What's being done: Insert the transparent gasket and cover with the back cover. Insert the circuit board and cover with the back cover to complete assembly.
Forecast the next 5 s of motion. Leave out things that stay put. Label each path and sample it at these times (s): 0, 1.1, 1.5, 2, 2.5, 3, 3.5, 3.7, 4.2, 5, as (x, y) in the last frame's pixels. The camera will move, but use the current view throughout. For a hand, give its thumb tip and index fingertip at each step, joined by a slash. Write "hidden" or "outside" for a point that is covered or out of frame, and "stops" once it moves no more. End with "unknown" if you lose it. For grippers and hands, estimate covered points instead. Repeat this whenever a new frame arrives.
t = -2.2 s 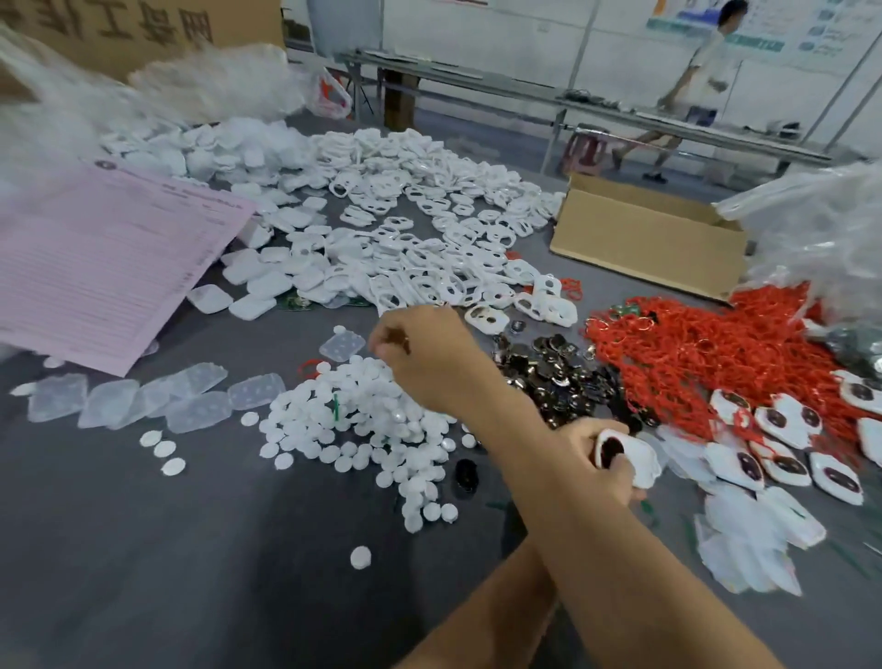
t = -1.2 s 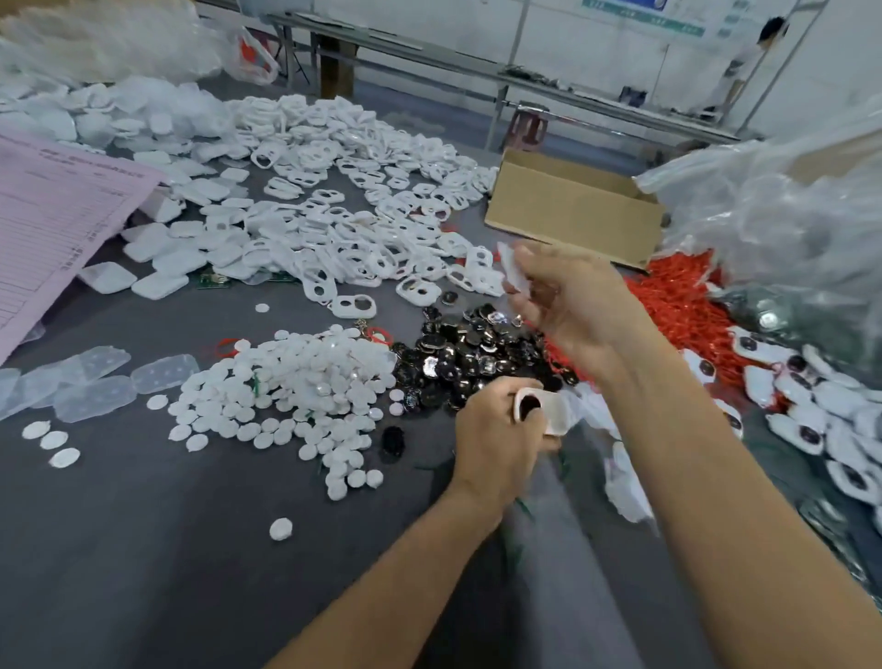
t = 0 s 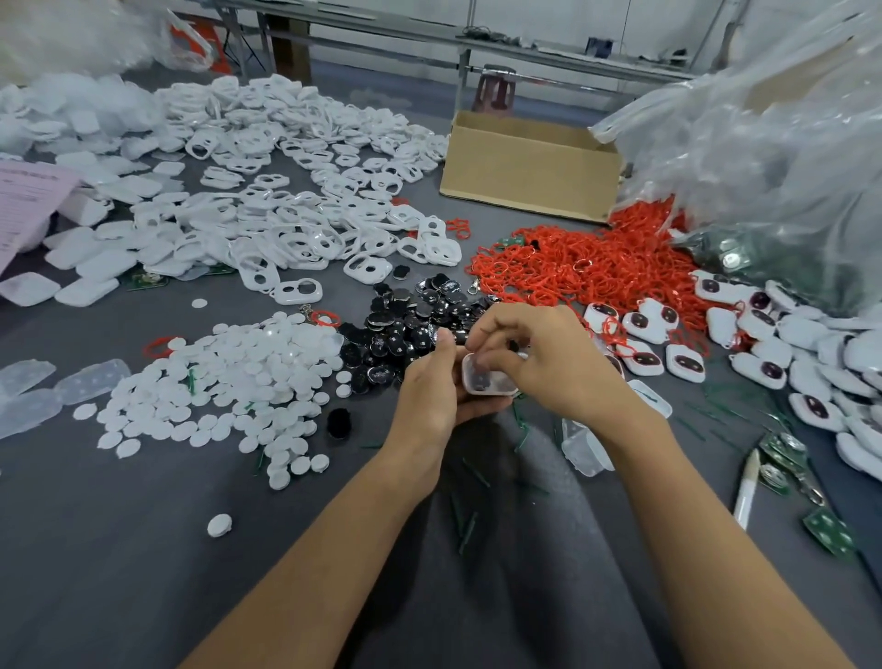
green circuit board: hidden hidden hidden hidden hidden hidden (782, 448) (781, 448) (712, 366) (477, 367)
left hand: (443, 325)/(498, 355) (465, 359)/(489, 355) (473, 360)/(490, 354) (481, 368)/(492, 358) (485, 368)/(496, 360) (479, 364)/(489, 357) (481, 367)/(490, 354) (482, 366)/(490, 354) (480, 358)/(491, 354) (455, 343)/(490, 345)
right hand: (482, 357)/(470, 351) (495, 331)/(481, 326) (488, 355)/(490, 357) (663, 331)/(621, 307) (474, 290)/(460, 294) (643, 377)/(621, 365) (819, 462)/(775, 437) (802, 461)/(780, 439) (719, 388)/(686, 364) (492, 367)/(491, 353)

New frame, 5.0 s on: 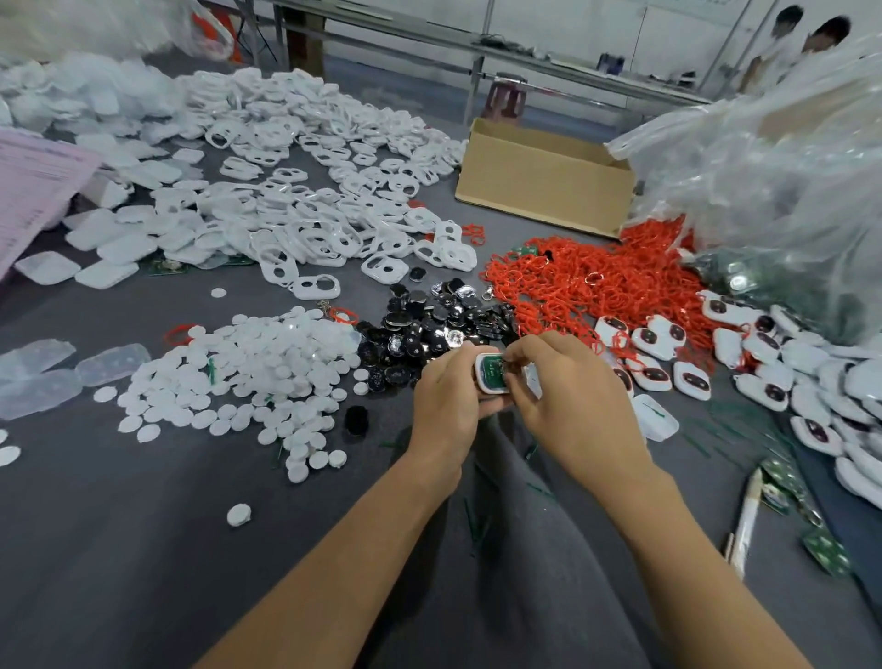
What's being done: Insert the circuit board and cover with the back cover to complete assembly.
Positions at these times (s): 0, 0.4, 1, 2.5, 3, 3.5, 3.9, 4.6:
white back cover: hidden hidden hidden hidden (196, 195) (421, 271) (498, 334) (539, 366)
left hand: (473, 347)/(508, 351) (482, 360)/(511, 355) (480, 365)/(511, 356) unknown
right hand: (509, 373)/(508, 359) (509, 376)/(510, 364) (508, 378)/(513, 364) (139, 244)/(113, 229) (210, 206)/(198, 202) (443, 265)/(431, 264) (505, 321)/(486, 301) (528, 342)/(525, 335)

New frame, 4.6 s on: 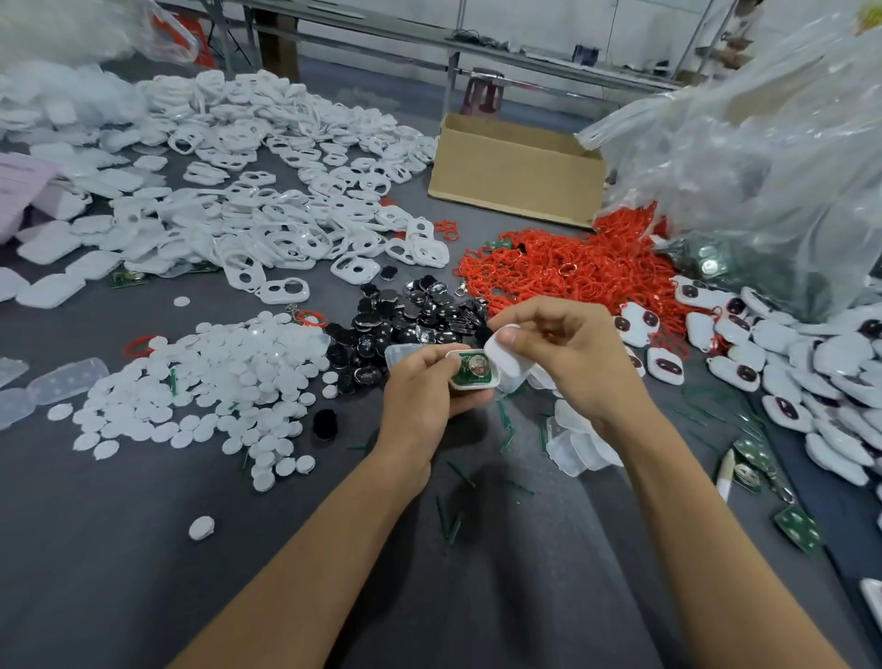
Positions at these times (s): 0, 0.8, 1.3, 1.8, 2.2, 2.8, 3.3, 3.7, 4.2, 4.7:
white back cover: (507, 359) (474, 366) (476, 372) (475, 373) (479, 365) (482, 371) (484, 372) (510, 365) (531, 364) (525, 368)
left hand: (453, 358)/(477, 354) (436, 328)/(488, 353) (456, 351)/(482, 357) (474, 362)/(482, 352) (476, 349)/(480, 349) (468, 348)/(478, 347) (459, 366)/(482, 356) (460, 365)/(482, 361) (456, 362)/(482, 357) (449, 359)/(480, 354)
right hand: (495, 335)/(490, 328) (468, 358)/(445, 344) (467, 389)/(455, 348) (484, 358)/(477, 341) (489, 356)/(485, 348) (480, 363)/(479, 341) (473, 392)/(477, 356) (514, 344)/(505, 345) (488, 368)/(487, 358) (482, 370)/(485, 360)

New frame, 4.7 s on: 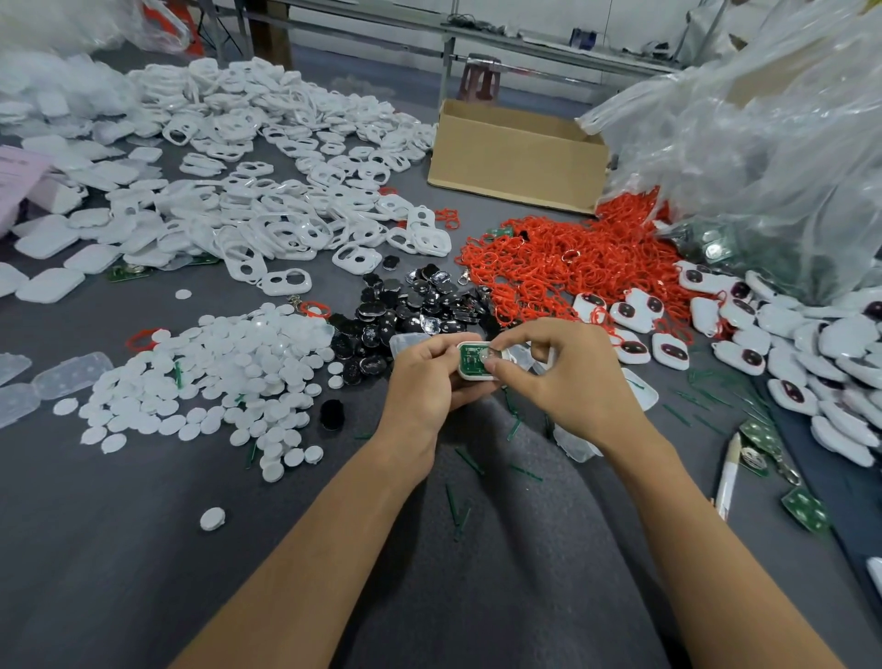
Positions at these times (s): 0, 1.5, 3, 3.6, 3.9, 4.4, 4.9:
white back cover: (531, 355) (497, 352) (487, 354) (537, 321) (555, 331) (534, 332) (491, 358)
left hand: (454, 348)/(485, 342) (453, 320)/(496, 339) (477, 374)/(486, 338) (469, 384)/(488, 343) (469, 384)/(486, 343) (473, 384)/(487, 344) (483, 381)/(496, 346)
right hand: (488, 357)/(490, 347) (472, 371)/(462, 313) (489, 383)/(484, 334) (543, 343)/(527, 299) (555, 329)/(549, 299) (532, 330)/(536, 306) (493, 346)/(486, 336)

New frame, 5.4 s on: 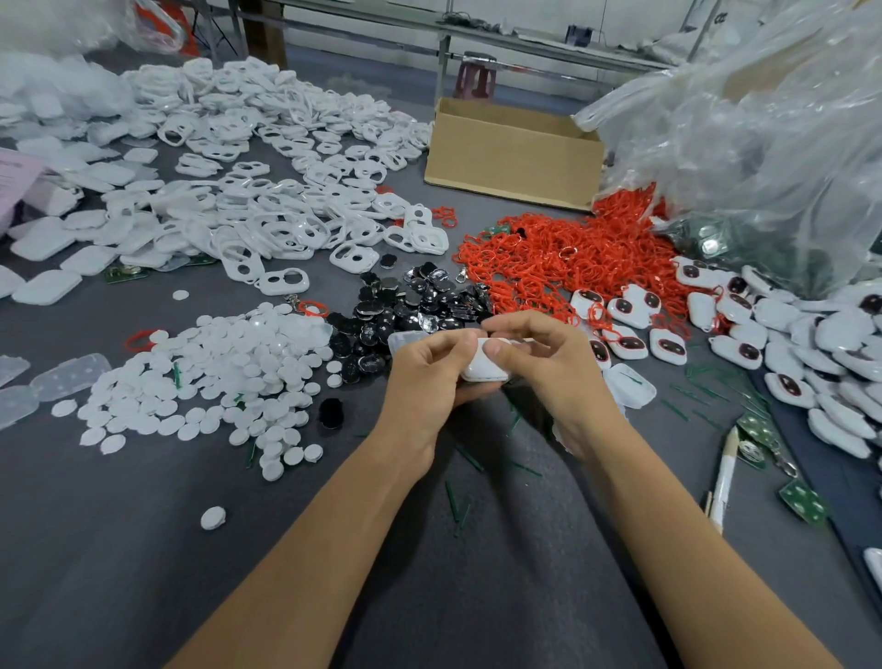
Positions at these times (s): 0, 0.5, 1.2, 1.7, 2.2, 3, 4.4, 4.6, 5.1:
white shell with black button: (487, 363) (490, 367) (490, 359) (493, 347) (486, 337) (477, 339) outside hidden hidden
white back cover: (487, 360) (490, 364) (490, 358) (493, 345) (486, 334) hidden hidden hidden hidden
left hand: (473, 336)/(495, 339) (475, 348)/(494, 342) (482, 347)/(496, 337) (487, 350)/(491, 328) (472, 343)/(488, 333) (462, 342)/(472, 305) (450, 317)/(459, 295) (448, 320)/(461, 301) (422, 312)/(437, 289)
right hand: (485, 348)/(482, 328) (490, 351)/(493, 352) (494, 350)/(496, 345) (504, 331)/(501, 334) (480, 345)/(487, 325) (481, 357)/(479, 323) (876, 322)/(874, 317) (765, 339)/(760, 313) (566, 366)/(553, 352)

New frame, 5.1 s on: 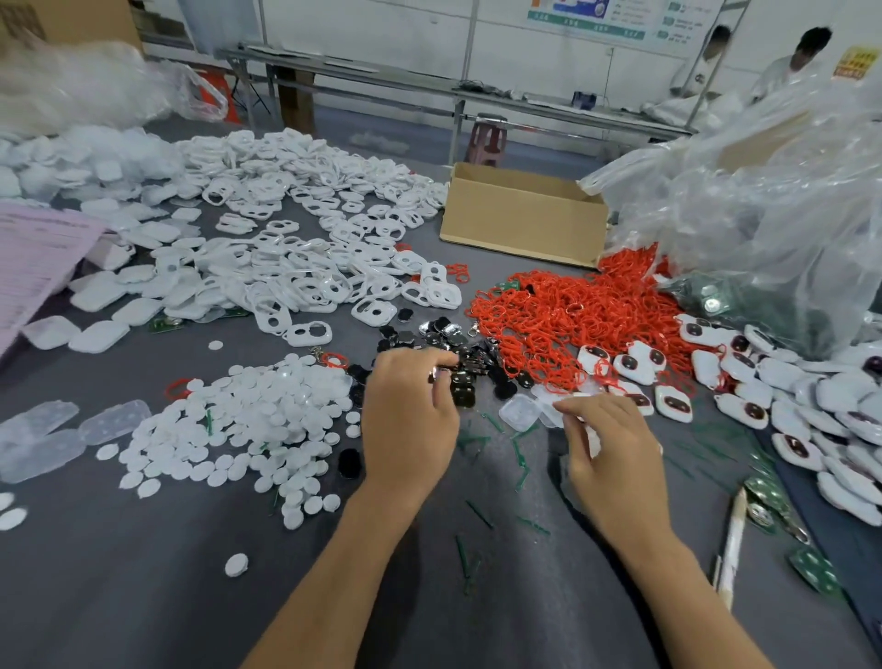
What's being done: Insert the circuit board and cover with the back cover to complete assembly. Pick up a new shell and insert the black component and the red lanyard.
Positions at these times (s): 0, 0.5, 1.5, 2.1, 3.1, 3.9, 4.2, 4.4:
white shell with two holes: (271, 316) (312, 322) hidden (484, 421) (485, 408) (497, 420) (500, 421) (504, 421)
left hand: (437, 369)/(451, 347) (316, 326)/(320, 312) unknown
right hand: (572, 422)/(560, 409) (570, 420)/(556, 412) (409, 403)/(377, 399) (477, 344)/(453, 339) (515, 406)/(509, 398) (513, 402)/(513, 379) (516, 411)/(507, 387) (519, 413)/(508, 386)

